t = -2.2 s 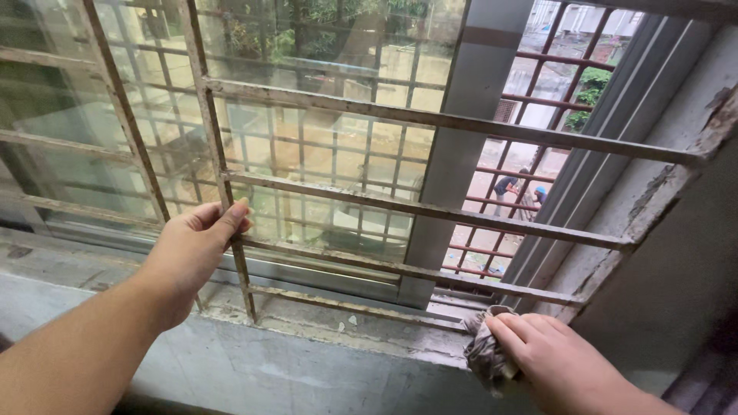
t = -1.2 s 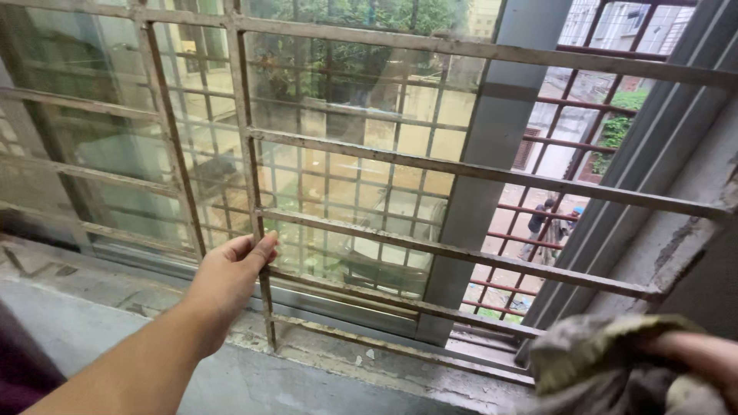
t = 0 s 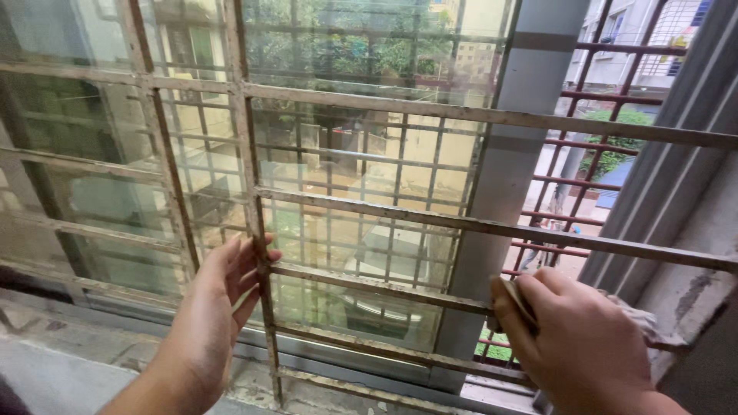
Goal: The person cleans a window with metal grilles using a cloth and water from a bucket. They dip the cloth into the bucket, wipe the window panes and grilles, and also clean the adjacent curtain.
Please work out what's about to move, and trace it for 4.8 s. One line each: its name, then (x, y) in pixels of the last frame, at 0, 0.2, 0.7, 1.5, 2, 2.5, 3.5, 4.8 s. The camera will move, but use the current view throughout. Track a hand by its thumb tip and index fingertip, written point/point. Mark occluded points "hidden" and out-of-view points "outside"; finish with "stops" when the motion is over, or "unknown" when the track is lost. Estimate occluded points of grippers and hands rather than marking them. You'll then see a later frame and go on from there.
grey-brown cleaning cloth: (617, 311) (407, 295) (285, 273) (268, 164) (372, 195) (334, 212) outside (460, 146)
left hand: (230, 235)/(271, 239) (237, 246)/(281, 248) (249, 238)/(292, 246) (223, 117)/(264, 150) (232, 122)/(262, 143) (238, 122)/(263, 146) (243, 98)/(253, 133) (191, 118)/(248, 162)
right hand: (504, 299)/(525, 318) (400, 286)/(421, 292) (284, 272)/(296, 259) (253, 152)/(267, 94) (267, 213)/(278, 173) (333, 234)/(336, 203) outside (298, 110)/(326, 89)

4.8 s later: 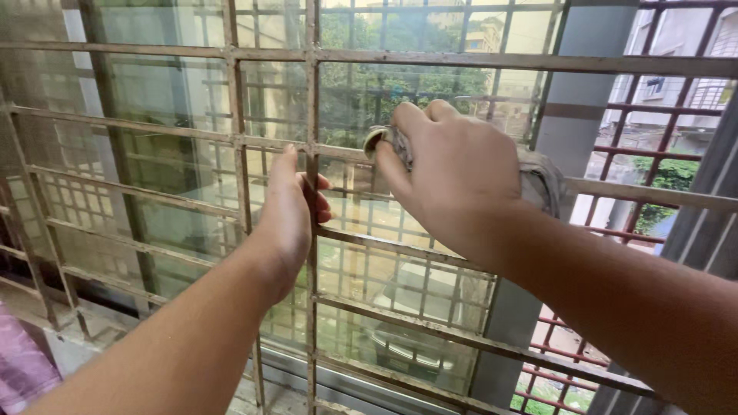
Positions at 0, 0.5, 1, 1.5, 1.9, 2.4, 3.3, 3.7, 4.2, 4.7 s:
grey-brown cleaning cloth: (533, 182) (423, 160) (540, 197) outside outside (522, 86) (453, 115) outside outside outside
left hand: (288, 150)/(327, 190) (290, 145)/(342, 182) (308, 135)/(352, 174) (307, 140)/(343, 183) (297, 154)/(341, 193) (309, 157)/(344, 197) (309, 148)/(332, 191) (309, 145)/(330, 179) (314, 148)/(328, 180) (332, 18)/(319, 52)
right hand: (384, 146)/(406, 129) (338, 201)/(328, 156) (537, 224)/(510, 198) outside outside (506, 90)/(527, 75) (470, 144)/(456, 117) (733, 185)/(721, 146) outside outside

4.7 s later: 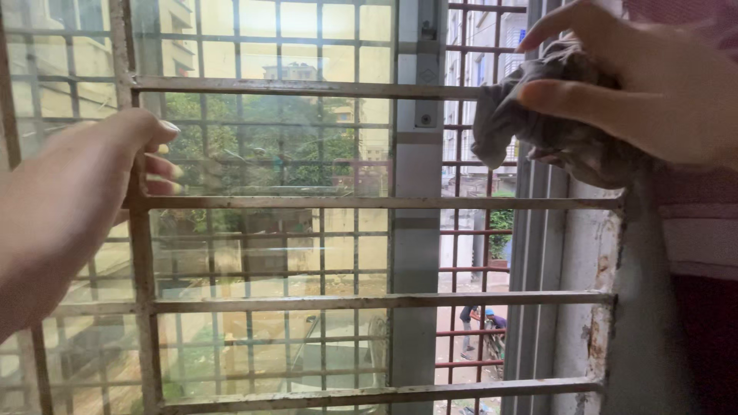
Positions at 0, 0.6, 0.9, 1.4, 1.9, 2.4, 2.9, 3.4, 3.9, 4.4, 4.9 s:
grey-brown cleaning cloth: (559, 124) (330, 134) (204, 129) (393, 119) (550, 114) (266, 96) (372, 117) (394, 140) (419, 166) (198, 344) outside
left hand: (160, 143)/(152, 170) (128, 133)/(216, 196) (130, 133)/(206, 205) (92, 121)/(180, 180) (113, 133)/(165, 170) (106, 114)/(210, 188) (88, 113)/(189, 174) (125, 115)/(198, 170) (169, 125)/(195, 147) (112, 297)/(153, 233) outside
right hand: (546, 103)/(544, 57) (299, 144)/(325, 107) (200, 148)/(204, 81) (386, 141)/(372, 84) (547, 114)/(581, 61) (198, 152)/(157, 70) (410, 184)/(357, 166) unknown

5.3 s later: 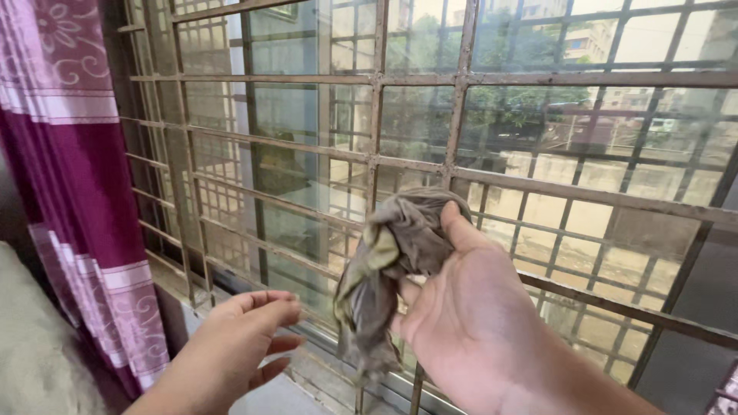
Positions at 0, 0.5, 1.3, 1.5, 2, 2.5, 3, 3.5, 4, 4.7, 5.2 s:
grey-brown cleaning cloth: (392, 265) (411, 233) (401, 296) (392, 346) outside (384, 301) (392, 247) (396, 350) outside (397, 235) (378, 196)
left hand: (298, 302)/(294, 306) (342, 254)/(356, 198) (331, 270)/(361, 214) (332, 269)/(359, 213) (333, 266)/(360, 211) (331, 272)/(357, 218) (333, 275)/(355, 217) (347, 268)/(360, 217) (344, 271)/(358, 218) (336, 275)/(356, 218) (306, 232)/(311, 202)
right hand: (453, 215)/(396, 223) (427, 182)/(464, 191) (380, 303)/(419, 287) (377, 352)/(408, 333) (408, 406)/(429, 385) (414, 261)/(408, 272) (371, 243)/(424, 208) (392, 381)/(396, 330) outside (393, 224)/(414, 193) (390, 216)/(380, 169)

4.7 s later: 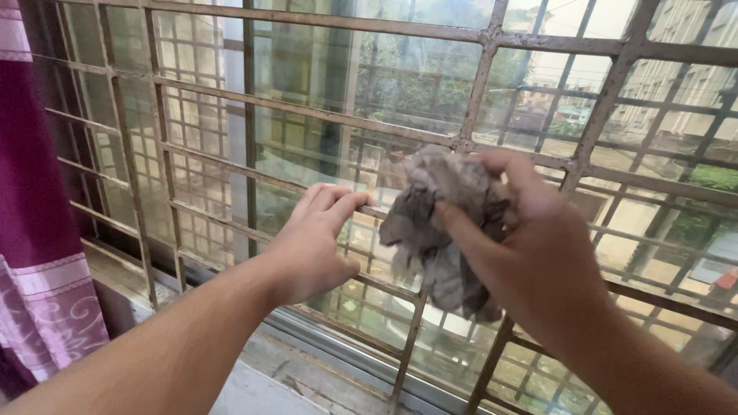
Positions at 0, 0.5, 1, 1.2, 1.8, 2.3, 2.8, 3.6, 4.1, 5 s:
grey-brown cleaning cloth: (444, 225) (425, 178) (398, 222) (425, 239) (414, 284) (344, 250) (236, 206) (220, 203) (330, 237) (384, 305)
left hand: (349, 268)/(369, 199) (314, 218)/(315, 178) (365, 257)/(360, 190) (411, 257)/(419, 171) (439, 261)/(438, 212) (350, 238)/(376, 196) (235, 196)/(265, 158) (233, 186)/(242, 153) (345, 199)/(350, 177) (372, 262)/(370, 251)
right hand: (443, 213)/(463, 174) (438, 202)/(432, 143) (400, 247)/(410, 192) (413, 241)/(422, 188) (433, 201)/(437, 144) (453, 200)/(452, 167) (465, 206)/(470, 205) (481, 194)/(485, 190) (476, 195)/(480, 191) (423, 283)/(430, 214)

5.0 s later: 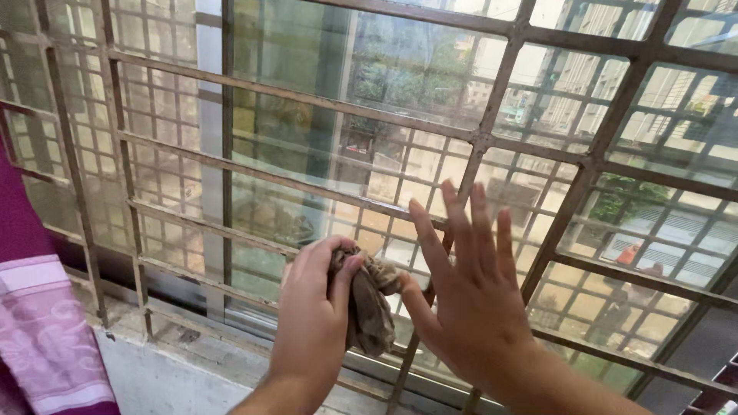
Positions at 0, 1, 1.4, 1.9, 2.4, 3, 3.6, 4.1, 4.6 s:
grey-brown cleaning cloth: (369, 302) (337, 289) (224, 242) (166, 234) (323, 296) (408, 321) (384, 338) (399, 326) (367, 382)
left hand: (355, 258)/(350, 246) (345, 284)/(369, 244) (230, 246)/(250, 195) (169, 219)/(174, 177) (327, 276)/(340, 240) (390, 351)/(401, 296) (371, 317)/(382, 282) (404, 327)/(392, 289) (401, 371)/(416, 317)
right hand: (409, 277)/(419, 205) (425, 313)/(428, 211) (424, 307)/(435, 212) (425, 315)/(436, 209) (426, 318)/(433, 210) (458, 307)/(430, 208) (428, 317)/(433, 204) (428, 315)/(438, 199) (426, 346)/(413, 261)

